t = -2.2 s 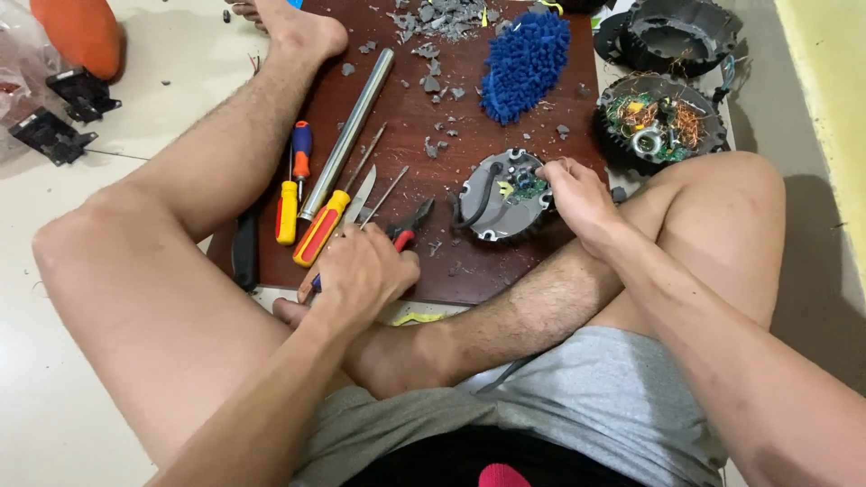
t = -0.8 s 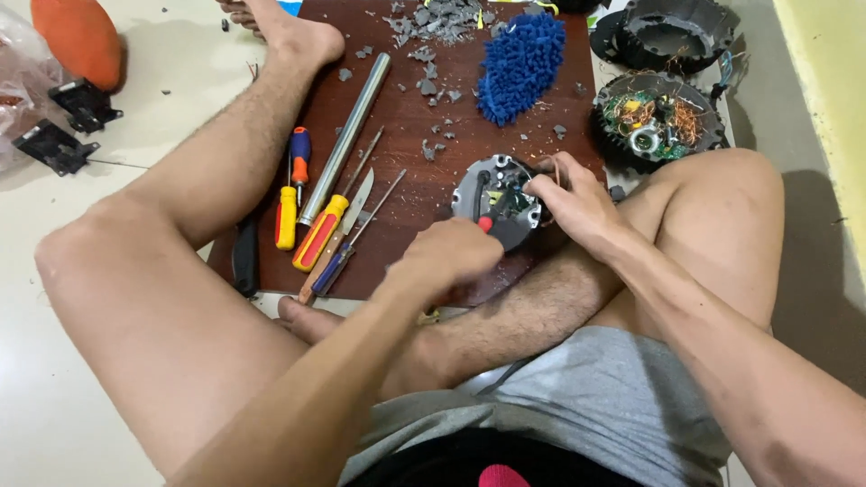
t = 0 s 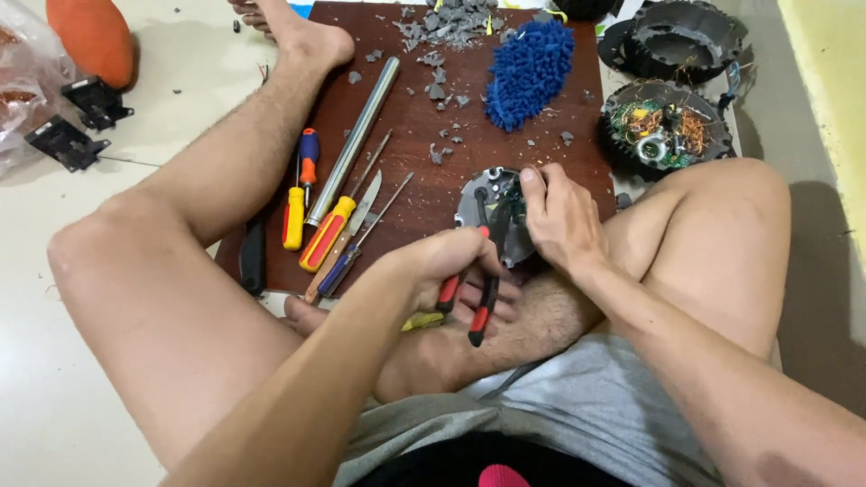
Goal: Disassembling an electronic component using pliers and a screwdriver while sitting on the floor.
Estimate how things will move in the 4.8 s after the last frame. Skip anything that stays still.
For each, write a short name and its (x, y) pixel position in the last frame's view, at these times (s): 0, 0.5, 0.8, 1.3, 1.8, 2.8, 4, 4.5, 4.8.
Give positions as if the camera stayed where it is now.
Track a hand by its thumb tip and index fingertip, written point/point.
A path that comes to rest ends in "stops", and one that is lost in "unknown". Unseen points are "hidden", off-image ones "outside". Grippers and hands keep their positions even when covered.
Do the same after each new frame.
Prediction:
round gray motor housing with circuit board: (498, 216) (497, 220) (496, 220) (494, 222) (493, 219) (496, 219) (489, 182) stops
red and black pliers: (479, 268) (482, 274) (477, 269) (487, 262) (481, 267) (449, 277) (363, 248) stops
left hand: (498, 267)/(509, 281) (492, 264)/(517, 286) (490, 255)/(509, 268) (490, 283)/(477, 283) (477, 273)/(464, 271) (441, 282)/(441, 267) (376, 256)/(368, 255) stops
right hand: (531, 172)/(540, 187) (525, 174)/(538, 186) (520, 180)/(534, 191) (518, 178)/(531, 186) (522, 169)/(530, 171) (517, 219)/(526, 225) (446, 305)/(449, 308) stops

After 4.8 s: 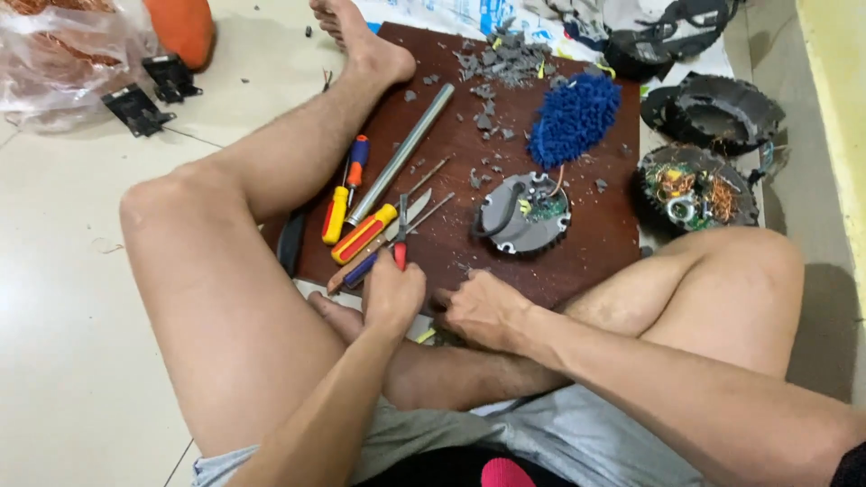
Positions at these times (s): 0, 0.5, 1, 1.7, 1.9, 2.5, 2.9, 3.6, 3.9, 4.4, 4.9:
round gray motor housing with circuit board: (524, 215) (524, 215) (524, 215) (522, 213) (522, 214) (517, 242) (512, 246) (506, 253) (505, 250) (511, 249) (507, 259)
red and black pliers: (401, 253) (417, 261) (423, 266) (439, 272) (468, 261) (488, 290) (492, 292) (491, 297) (490, 278) (485, 270) (476, 282)
left hand: (409, 264)/(398, 263) (422, 274)/(408, 269) (434, 276)/(414, 270) (449, 280)/(435, 285) (470, 271)/(464, 278) (512, 288)/(498, 314) (512, 274)/(502, 305) (514, 273)/(517, 300) (488, 285)/(471, 262) (464, 282)/(463, 263) (475, 300)/(466, 296)
right hand: (459, 324)/(464, 324) (453, 321)/(455, 322) (503, 292)/(497, 271) (546, 193)/(566, 187) (550, 194)/(557, 197) (562, 212)/(548, 220) (558, 213)/(548, 211) (547, 220)/(534, 211) (547, 220)/(539, 210) (539, 200)/(542, 227) (553, 216)/(538, 234)

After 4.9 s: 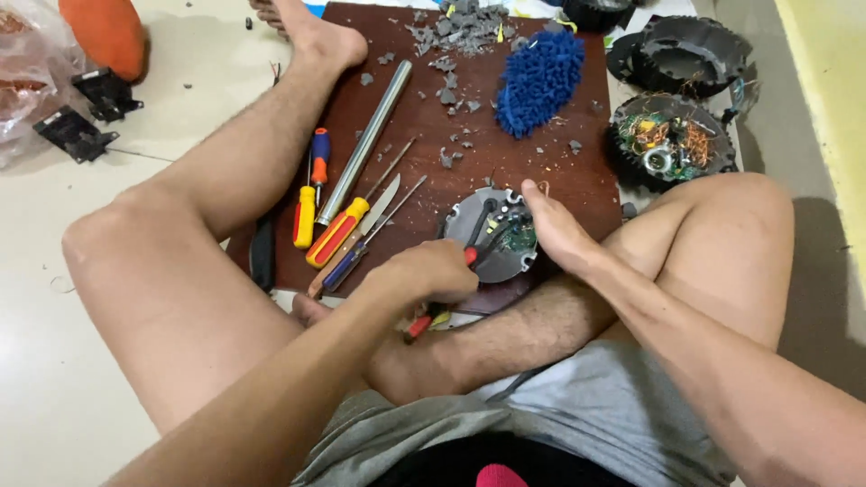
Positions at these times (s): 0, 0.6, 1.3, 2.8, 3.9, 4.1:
red and black pliers: (460, 264) (451, 277) (455, 264) (503, 302) (475, 288) (463, 289)
left hand: (461, 282)/(452, 279) (475, 291)/(457, 291) (445, 278)/(439, 275) (532, 271)/(535, 297) (496, 279)/(471, 293) (482, 284)/(474, 296)
right hand: (530, 184)/(518, 205) (525, 188)/(524, 195) (533, 182)/(531, 190) (544, 193)/(545, 208) (546, 179)/(562, 191) (540, 186)/(540, 194)

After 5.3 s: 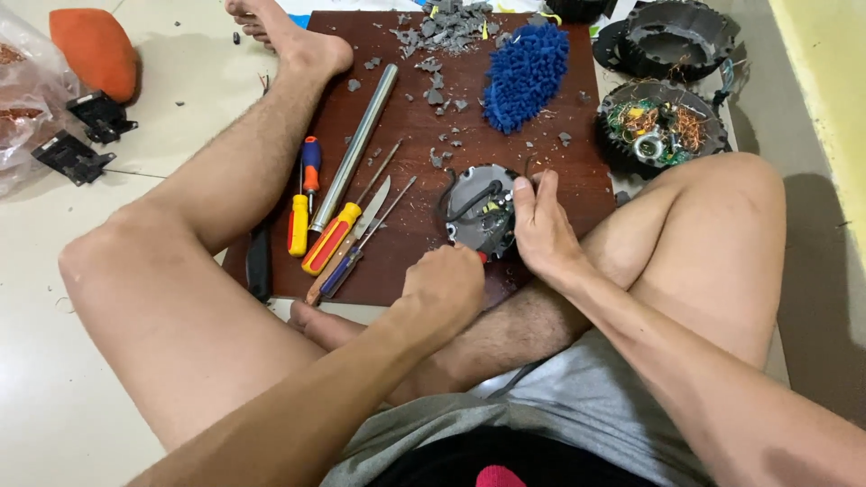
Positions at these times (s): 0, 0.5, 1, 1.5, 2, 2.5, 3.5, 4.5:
round gray motor housing with circuit board: (484, 212) (489, 202) (489, 230) (504, 204) (504, 204) (504, 204) (518, 182) (507, 126)
red and black pliers: (475, 262) (467, 242) (472, 275) (436, 254) (463, 262) (411, 252) (395, 226) (395, 226)
left hand: (463, 272)/(459, 271) (463, 253)/(460, 256) (455, 279)/(453, 270) (438, 265)/(422, 254) (466, 274)/(448, 260) (423, 260)/(393, 260) (474, 202)/(442, 196) (463, 192)/(455, 189)
right hand: (523, 182)/(531, 182) (526, 165)/(542, 173) (496, 181)/(502, 195) (526, 207)/(558, 186) (525, 232)/(525, 213) (656, 82)/(651, 99) (518, 200)/(544, 170) (491, 132)/(523, 121)

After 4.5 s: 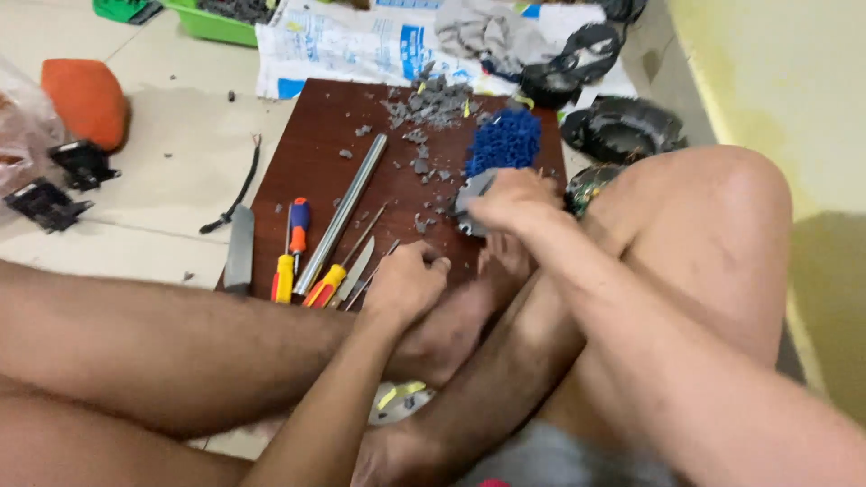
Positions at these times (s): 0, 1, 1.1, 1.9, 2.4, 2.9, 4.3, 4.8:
round gray motor housing with circuit board: (484, 203) (485, 199) (485, 199) (416, 215) (327, 194) (349, 202) (343, 208) (338, 212)
blue microfiber duster: (503, 145) (503, 145) (503, 145) (503, 145) (496, 146) (567, 205) (474, 176) (488, 106)
left hand: (446, 262)/(437, 257) (439, 258)/(435, 242) (424, 259)/(418, 250) (395, 202)/(399, 229) (310, 203)/(337, 211) (328, 207)/(356, 216) (326, 213)/(349, 221) (323, 218)/(346, 226)
right hand: (470, 207)/(498, 197) (514, 255)/(519, 274) (514, 236)/(519, 259) (449, 209)/(451, 212) (477, 181)/(501, 120) (573, 207)/(583, 208) (488, 182)/(489, 180) (487, 120)/(498, 101)

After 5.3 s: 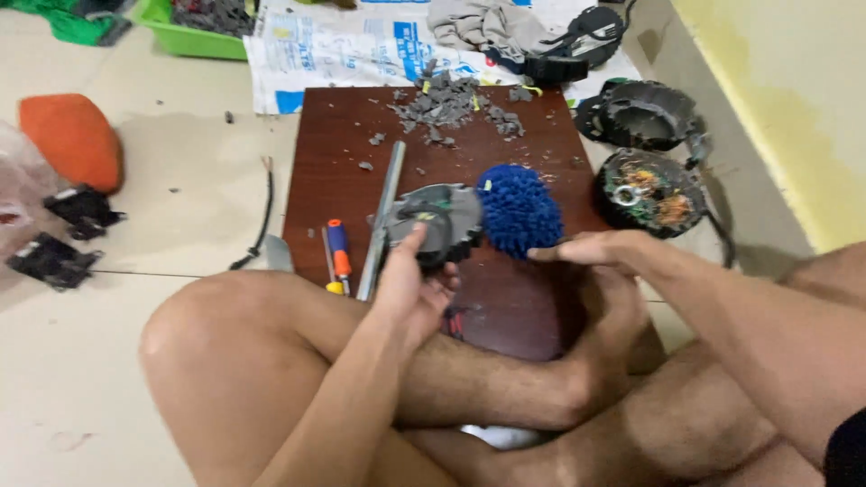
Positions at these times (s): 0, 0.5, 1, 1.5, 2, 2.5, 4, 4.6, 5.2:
round gray motor housing with circuit board: (434, 226) (508, 269) (531, 306) (537, 305) (524, 282) (555, 264) (584, 296) (585, 307) (584, 287)
blue microfiber duster: (520, 210) (520, 210) (520, 210) (557, 171) (564, 170) stops
thin screwdriver with dark blue handle: (414, 302) (414, 302) (414, 302) (414, 302) (414, 302) (414, 311) (519, 356) (526, 353) (531, 339)
left hand: (419, 224)/(439, 234) (497, 266)/(501, 283) (526, 318)/(490, 296) (520, 303)/(489, 310) (501, 291)/(473, 279) (441, 334)/(418, 318) (526, 370)/(520, 349) (528, 375)/(526, 365) (540, 346)/(534, 335)
right hand: (533, 258)/(554, 253) (557, 271)/(547, 243) (531, 249)/(558, 227) (579, 167)/(592, 160) (555, 272)/(556, 270) (573, 263)/(577, 256) (586, 287)/(589, 245) (583, 297)/(578, 259) (578, 275)/(568, 251)

